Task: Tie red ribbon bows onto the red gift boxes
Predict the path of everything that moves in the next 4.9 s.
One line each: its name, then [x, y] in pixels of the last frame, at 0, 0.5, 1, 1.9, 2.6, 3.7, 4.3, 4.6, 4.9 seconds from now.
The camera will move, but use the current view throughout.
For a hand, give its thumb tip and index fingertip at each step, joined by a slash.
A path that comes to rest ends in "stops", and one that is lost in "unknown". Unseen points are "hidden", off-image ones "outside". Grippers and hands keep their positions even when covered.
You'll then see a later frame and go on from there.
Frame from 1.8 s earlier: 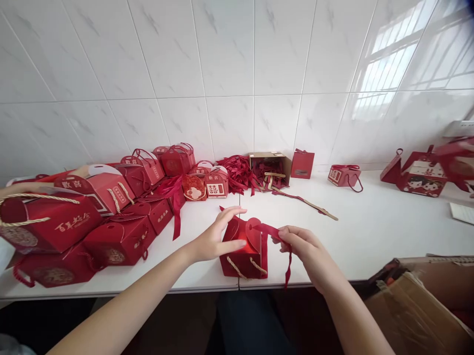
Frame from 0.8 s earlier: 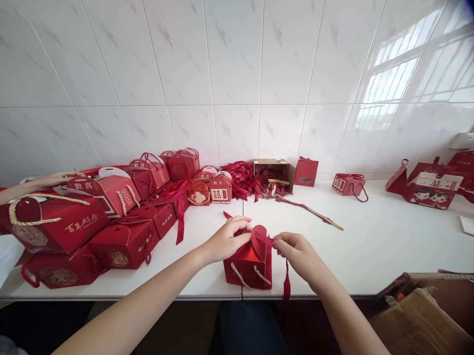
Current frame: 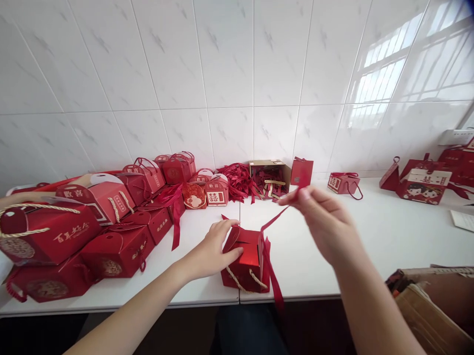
red gift box with gold rope handles: [246, 261] [247, 264] [252, 275] [254, 267] stops
red satin ribbon: [265, 237] [280, 265] [274, 266] [239, 240] [256, 249] [258, 250] [256, 244] stops
left hand: [243, 246]/[242, 224] [233, 240]/[238, 224] [234, 249]/[248, 240] [196, 243]/[196, 243] [234, 245]/[215, 257] [233, 250]/[216, 265] [227, 280]/[230, 287] [227, 270]/[234, 281] [222, 259]/[219, 248]
right hand: [300, 196]/[291, 204] [284, 211]/[286, 224] [242, 240]/[246, 252] [286, 237]/[285, 242] [283, 244]/[304, 257] [282, 248]/[299, 264] [284, 260]/[291, 285] [289, 249]/[285, 276] [292, 246]/[287, 245]

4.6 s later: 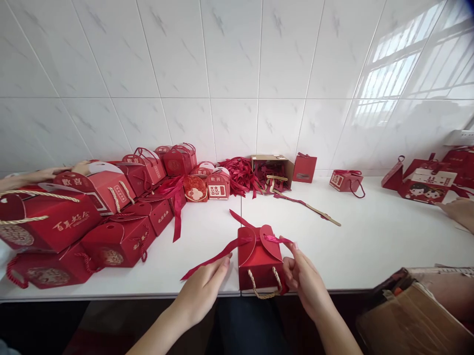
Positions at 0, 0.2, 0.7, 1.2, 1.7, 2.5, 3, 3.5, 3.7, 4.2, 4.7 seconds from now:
red satin ribbon: [259, 238] [258, 239] [260, 238] [259, 234] [259, 231] [259, 188] [254, 202] [262, 211] [259, 238] [261, 241] [260, 244]
left hand: [230, 263]/[236, 274] [224, 252]/[221, 241] unknown
right hand: [293, 244]/[288, 270] [295, 241]/[290, 240] [305, 237]/[304, 240] [307, 187]/[302, 185] [293, 163]/[281, 168] [272, 188]/[263, 197] [275, 200]/[258, 204] [309, 209]/[305, 217] [329, 234]/[329, 241] [276, 230]/[282, 244] [290, 243]/[304, 251]

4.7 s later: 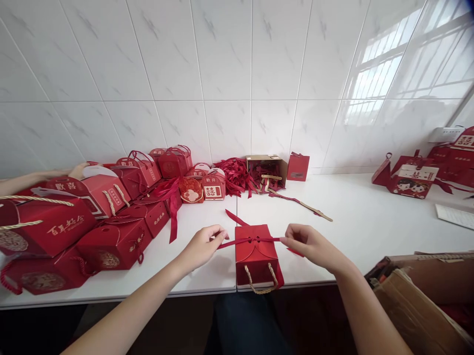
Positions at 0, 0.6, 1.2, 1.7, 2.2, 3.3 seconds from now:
red gift box with gold rope handles: [256, 256] [259, 263] [255, 259] [254, 254] [254, 254] [299, 200]
red satin ribbon: [253, 240] [251, 231] [253, 229] [251, 234] [251, 236] [300, 182]
left hand: [229, 234]/[227, 243] [245, 237]/[257, 234] [249, 236]/[260, 237] [235, 233]/[236, 238] [236, 234]/[230, 242] [217, 242]/[215, 226]
right hand: [282, 237]/[294, 245] [251, 233]/[252, 239] [254, 238]/[257, 238] [272, 233]/[269, 236] [276, 236]/[274, 229] [277, 248]/[288, 206]

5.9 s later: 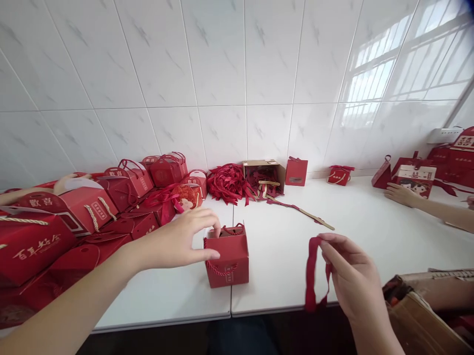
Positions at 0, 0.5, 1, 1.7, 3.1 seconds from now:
red satin ribbon: [314, 261] [299, 264] [294, 269] [288, 274] [254, 302]
left hand: [216, 260]/[212, 251] [201, 257]/[201, 256] [186, 271]/[171, 279] [236, 208]/[236, 210] [255, 291]/[251, 307]
right hand: [322, 240]/[321, 237] [306, 245]/[306, 248] [302, 251]/[303, 258] [300, 260]/[303, 269] unknown

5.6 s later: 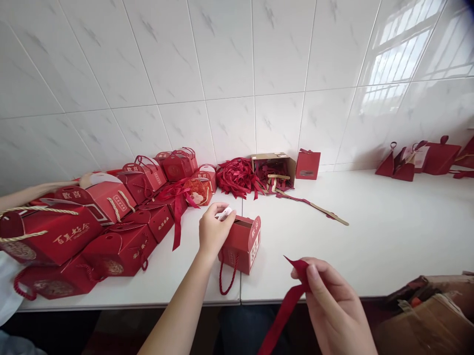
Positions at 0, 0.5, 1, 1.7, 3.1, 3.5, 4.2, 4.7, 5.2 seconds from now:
red gift box with red cord handles and white label: [241, 244] [248, 261] [249, 264] [249, 264] [246, 263] [247, 263] [248, 268] [241, 268] [243, 263]
red satin ribbon: [296, 286] [282, 293] [276, 292] [270, 318] [267, 286] [267, 287] [263, 281] [260, 276] [262, 263]
left hand: [234, 211]/[229, 206] [243, 226]/[241, 221] [245, 228]/[245, 220] [239, 227]/[246, 222] [239, 227]/[246, 223] [242, 229]/[250, 224] [242, 229]/[242, 211] [241, 227]/[233, 212] [242, 242]/[232, 223]
right hand: [311, 268]/[302, 268] [286, 256]/[282, 265] [279, 248]/[273, 258] [271, 246]/[269, 256] [258, 244]/[264, 247] [260, 249]/[258, 240] unknown

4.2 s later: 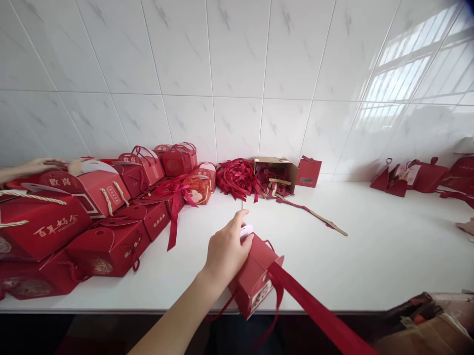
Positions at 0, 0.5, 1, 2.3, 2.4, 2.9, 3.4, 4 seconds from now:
red gift box with red cord handles and white label: [256, 276] [250, 276] [251, 271] [267, 284] [268, 283] [267, 281] [268, 283] [273, 287]
red satin ribbon: [275, 291] [273, 286] [272, 272] [234, 247] [220, 250] [234, 282] stops
left hand: [247, 233]/[248, 214] [248, 231]/[239, 214] [248, 247]/[237, 226] [213, 248]/[212, 255] [198, 244]/[195, 249] [248, 251]/[238, 262] [250, 248]/[251, 251] [224, 254]/[221, 260]

